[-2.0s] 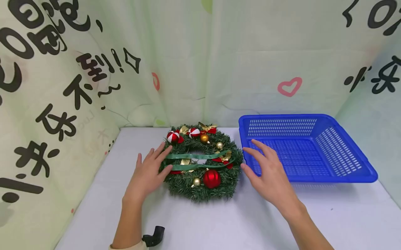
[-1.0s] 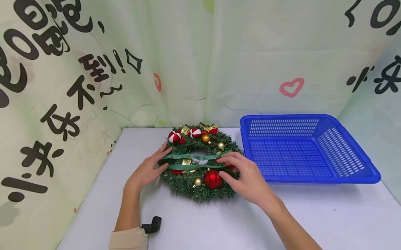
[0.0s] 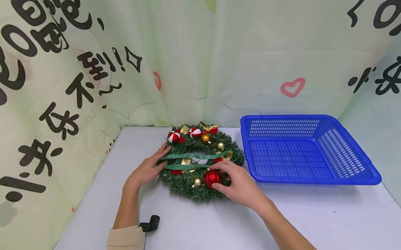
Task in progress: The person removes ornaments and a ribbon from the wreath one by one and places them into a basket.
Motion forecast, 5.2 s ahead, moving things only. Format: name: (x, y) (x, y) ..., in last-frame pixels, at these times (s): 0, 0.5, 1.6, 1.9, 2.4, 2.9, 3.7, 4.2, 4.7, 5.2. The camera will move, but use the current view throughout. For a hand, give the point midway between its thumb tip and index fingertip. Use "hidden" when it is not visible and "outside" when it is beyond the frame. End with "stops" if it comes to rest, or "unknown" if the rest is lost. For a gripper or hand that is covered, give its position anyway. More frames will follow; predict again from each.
large red ball ornament: (213, 179) (213, 180) (213, 178) (214, 178) (212, 179) (211, 180) (212, 177) (216, 174) (220, 170) (224, 166)
right hand: (216, 177) (215, 179) (215, 177) (216, 177) (214, 177) (214, 178) (216, 176) (219, 173) (224, 169) (228, 167)

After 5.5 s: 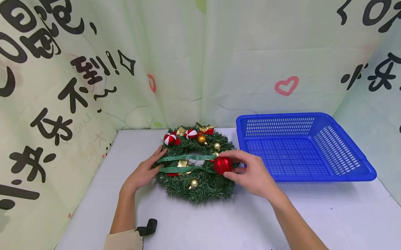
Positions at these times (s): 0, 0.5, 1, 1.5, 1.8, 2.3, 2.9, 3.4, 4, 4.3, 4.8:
large red ball ornament: (222, 165) (230, 160) (237, 155) (243, 153) (247, 152) (254, 151) (258, 156) (259, 159) (259, 162) stops
right hand: (227, 165) (234, 160) (240, 156) (246, 153) (250, 151) (257, 150) (261, 155) (260, 157) (259, 161) stops

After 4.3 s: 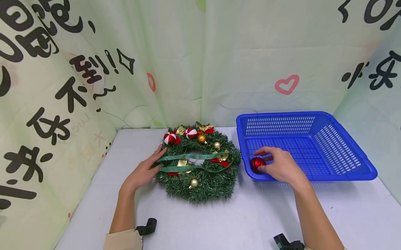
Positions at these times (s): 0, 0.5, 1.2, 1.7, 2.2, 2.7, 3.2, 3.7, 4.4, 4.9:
right hand: (259, 161) (259, 160) (259, 159) (260, 156) (260, 150) (261, 146) (257, 144) (251, 146) (239, 153) (230, 160)

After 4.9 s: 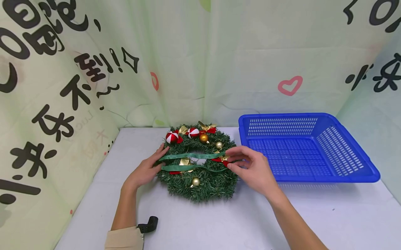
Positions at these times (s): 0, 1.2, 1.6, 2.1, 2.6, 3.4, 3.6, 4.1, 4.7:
right hand: (232, 160) (208, 175) (202, 178) (201, 180) stops

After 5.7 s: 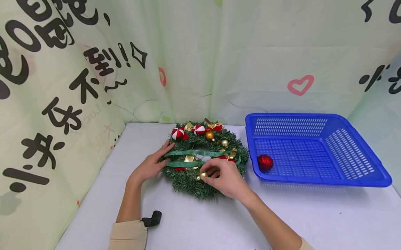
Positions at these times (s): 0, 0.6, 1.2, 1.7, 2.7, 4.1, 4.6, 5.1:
small pale gold ball ornament: (203, 176) (209, 170) (216, 163) (224, 157) (241, 147) (264, 139) (267, 141) (268, 145)
right hand: (207, 176) (213, 169) (220, 163) (228, 157) (244, 146) (266, 138) (270, 139) (271, 143)

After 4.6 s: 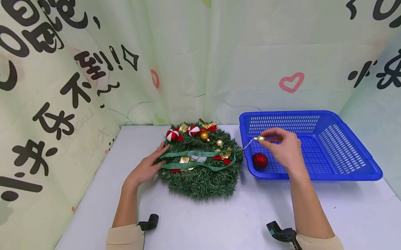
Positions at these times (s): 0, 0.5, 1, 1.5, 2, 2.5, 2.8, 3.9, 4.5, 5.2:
small pale gold ball ornament: (261, 139) (262, 143) (253, 145) (253, 145) (253, 145) (253, 145) (253, 145) hidden hidden hidden
right hand: (264, 137) (265, 141) (263, 143) (262, 143) (262, 143) (261, 141) (261, 140) (252, 138) (237, 140) (225, 137)

